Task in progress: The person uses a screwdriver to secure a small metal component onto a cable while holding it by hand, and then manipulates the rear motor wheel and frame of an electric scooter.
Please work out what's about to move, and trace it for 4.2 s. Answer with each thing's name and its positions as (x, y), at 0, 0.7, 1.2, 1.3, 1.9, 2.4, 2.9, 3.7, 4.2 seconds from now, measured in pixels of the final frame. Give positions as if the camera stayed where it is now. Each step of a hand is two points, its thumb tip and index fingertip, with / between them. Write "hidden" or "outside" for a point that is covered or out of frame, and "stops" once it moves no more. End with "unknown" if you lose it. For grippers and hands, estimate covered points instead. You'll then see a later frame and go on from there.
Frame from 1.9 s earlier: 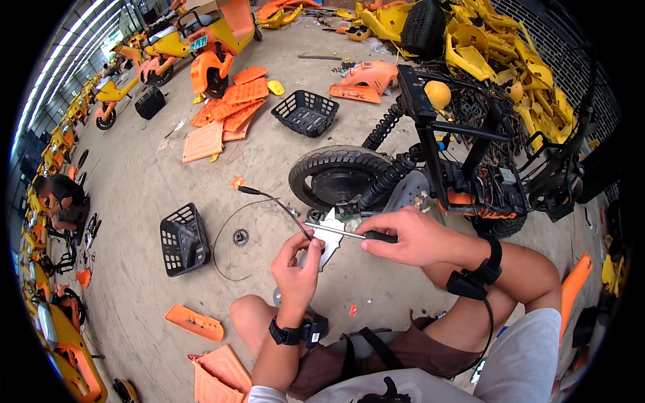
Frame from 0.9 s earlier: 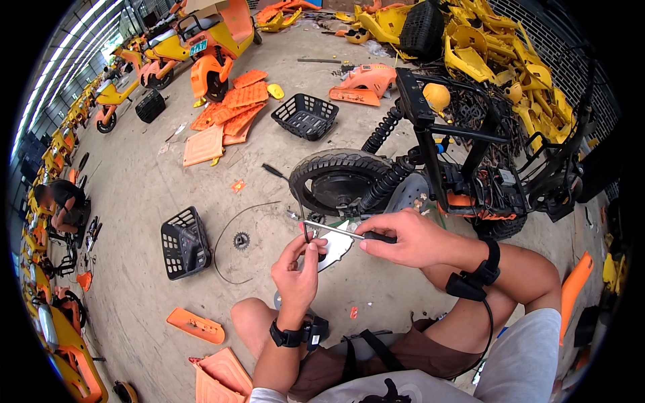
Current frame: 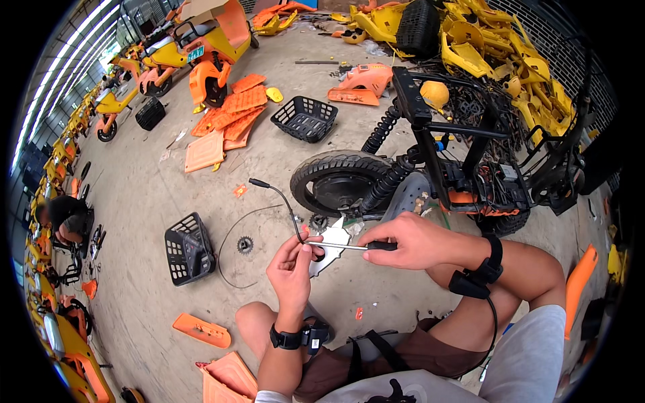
red and black screwdriver: (362, 248) (363, 249) (361, 230) (362, 233) (374, 224) (373, 217) (401, 215) (405, 216) (396, 224)
silver metal component with black cable: (326, 248) (331, 251) (333, 248) (334, 250) (351, 265) (356, 256) (333, 247) (314, 241) (317, 241)
left hand: (306, 245)/(305, 231) (309, 248)/(307, 231) (313, 243)/(311, 225) (316, 248)/(313, 230) (344, 267)/(344, 251) (362, 272)/(349, 246) (340, 258)/(335, 247) (314, 243)/(308, 232) (314, 242)/(308, 231)
right hand: (371, 258)/(363, 245) (372, 259)/(365, 247) (369, 242)/(366, 233) (366, 246)/(363, 234) (350, 228)/(351, 235) (348, 221)/(348, 229) (383, 214)/(376, 214) (403, 219)/(381, 198) (391, 227)/(372, 210)

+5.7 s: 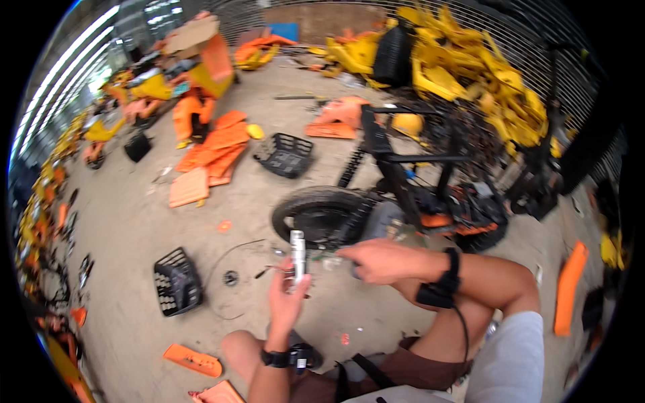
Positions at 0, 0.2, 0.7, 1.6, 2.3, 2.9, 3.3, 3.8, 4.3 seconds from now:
red and black screwdriver: (353, 261) (354, 231) (339, 260) (338, 261) (335, 264) (327, 261) stops
silver metal component with black cable: (297, 257) (297, 256) (308, 264) (327, 283) (328, 287) (343, 298) (350, 304) (344, 300) (340, 301)
left hand: (305, 279)/(290, 261) (299, 275)/(290, 259) (294, 274)/(299, 266) (312, 274)/(320, 278) (311, 278)/(317, 276) (332, 288)/(335, 287) (336, 291)/(346, 293) (331, 288)/(339, 289) (326, 286)/(335, 287)
right hand: (360, 272)/(339, 255) (361, 247)/(344, 223) (343, 275)/(325, 255) (339, 269)/(326, 255) (334, 270)/(322, 256) (319, 273)/(318, 265) (327, 282)/(323, 271) (322, 281)/(319, 267) (318, 278)/(316, 268)

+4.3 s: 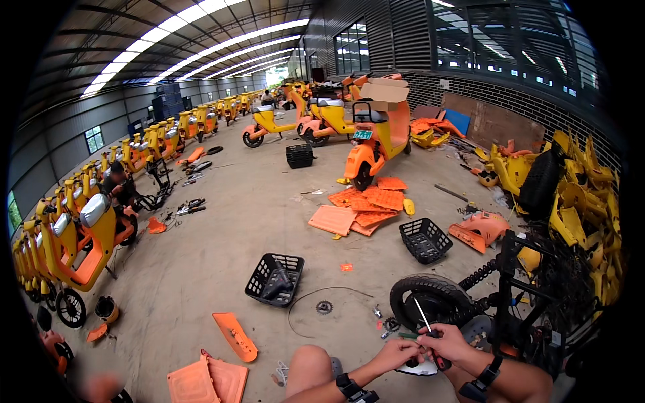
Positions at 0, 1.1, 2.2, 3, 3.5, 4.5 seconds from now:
red and black screwdriver: (432, 333) (420, 342) (423, 343) (434, 336) (427, 345) (432, 329)
silver metal component with black cable: (418, 366) (399, 331) (397, 337) (405, 342) stops
left hand: (416, 351)/(421, 355) (387, 321)/(393, 313) (391, 328)/(394, 321) (396, 331)/(402, 322) (391, 328)/(396, 318) (390, 330)/(395, 322)
right hand: (419, 340)/(421, 334) (420, 349)/(412, 338) (426, 344)/(422, 333) (431, 344)/(425, 339) (427, 354)/(423, 346) (426, 334)/(422, 325)

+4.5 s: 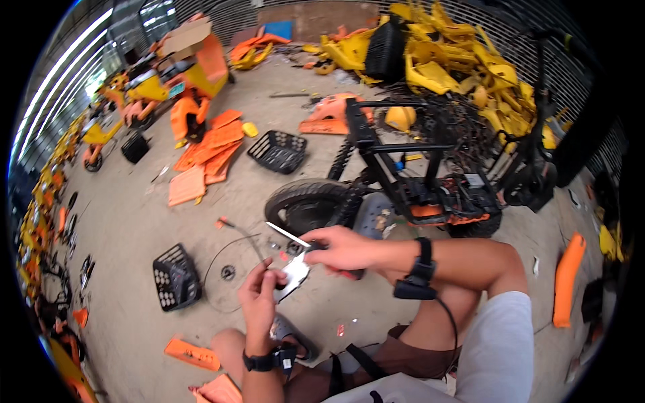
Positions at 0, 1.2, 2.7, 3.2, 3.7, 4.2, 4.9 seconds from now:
red and black screwdriver: (312, 247) (317, 238) (313, 223) stops
silver metal component with black cable: (291, 275) (298, 266) (312, 276) (315, 276) (316, 284) (317, 286) (318, 289)
left hand: (270, 273)/(271, 260) (281, 263)/(284, 251) (299, 276)/(304, 263) (299, 273)/(304, 264) (297, 275)/(305, 270) (298, 278)/(306, 269) (299, 280)/(304, 271)
right hand: (306, 258)/(300, 248) (310, 235)/(302, 236) (296, 239)/(298, 227) (294, 239)/(301, 227) (292, 244)/(298, 233) stops

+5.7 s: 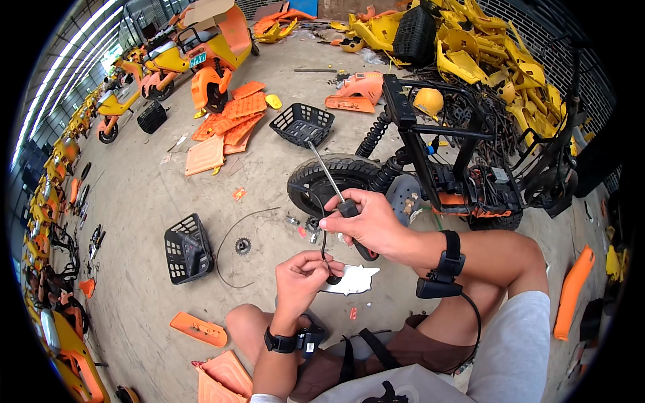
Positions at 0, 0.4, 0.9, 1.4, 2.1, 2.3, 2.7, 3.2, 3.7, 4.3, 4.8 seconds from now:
red and black screwdriver: (345, 205) (342, 220) (339, 232) (338, 235) (339, 238) (339, 239) (338, 241) (401, 164) (525, 161) (489, 179) (459, 215)
silver metal component with black cable: (347, 279) (345, 274) (350, 277) (349, 276) (348, 278) (348, 278) (349, 280) (330, 273) (340, 256) (334, 263) (335, 262)
left hand: (326, 266)/(330, 258) (323, 260)/(327, 251) (333, 260)/(335, 248) (330, 263)/(332, 251) (331, 264)/(331, 254) (333, 264)/(331, 254) (332, 265)/(334, 252) (320, 256)/(323, 252) (333, 252)/(331, 247) (330, 260)/(326, 257) (328, 258)/(325, 253)
right hand: (323, 224)/(328, 211) (332, 245)/(326, 217) (337, 255)/(328, 226) (337, 259)/(323, 236) (336, 263)/(324, 241) (337, 262)/(324, 240) (339, 262)/(328, 239) (386, 159)/(379, 146) (539, 150)/(526, 134) (500, 190)/(487, 178) (461, 227)/(465, 210)

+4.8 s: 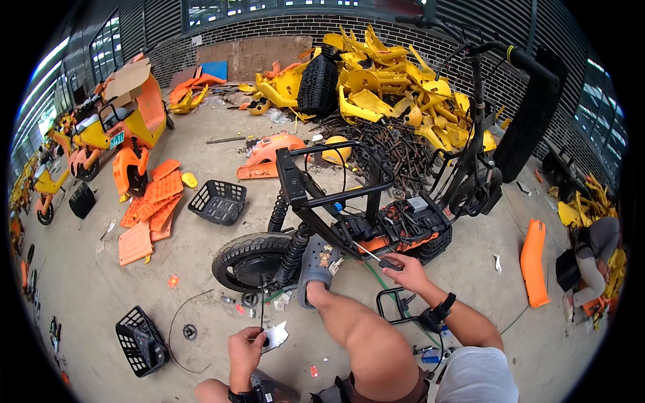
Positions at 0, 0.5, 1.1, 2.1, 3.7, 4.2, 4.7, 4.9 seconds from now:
red and black screwdriver: (380, 260) (369, 272) (369, 268) (364, 258) hidden hidden hidden hidden
silver metal component with black cable: (272, 337) (279, 343) (280, 338) (280, 341) (269, 336) (168, 355) (256, 351) (250, 350)
left hand: (264, 334)/(261, 330) (269, 334)/(266, 329) (274, 335)/(269, 331) (270, 335)/(268, 331) (257, 325)/(255, 319) (154, 343)/(150, 338) (239, 336)/(239, 330) (237, 338)/(236, 332)
right hand: (384, 270)/(386, 253) (365, 282)/(368, 272) (367, 278)/(369, 267) (366, 266)/(368, 255) (360, 231)/(357, 225) (357, 234)/(354, 229) (356, 235)/(356, 230) (359, 239)/(359, 233)

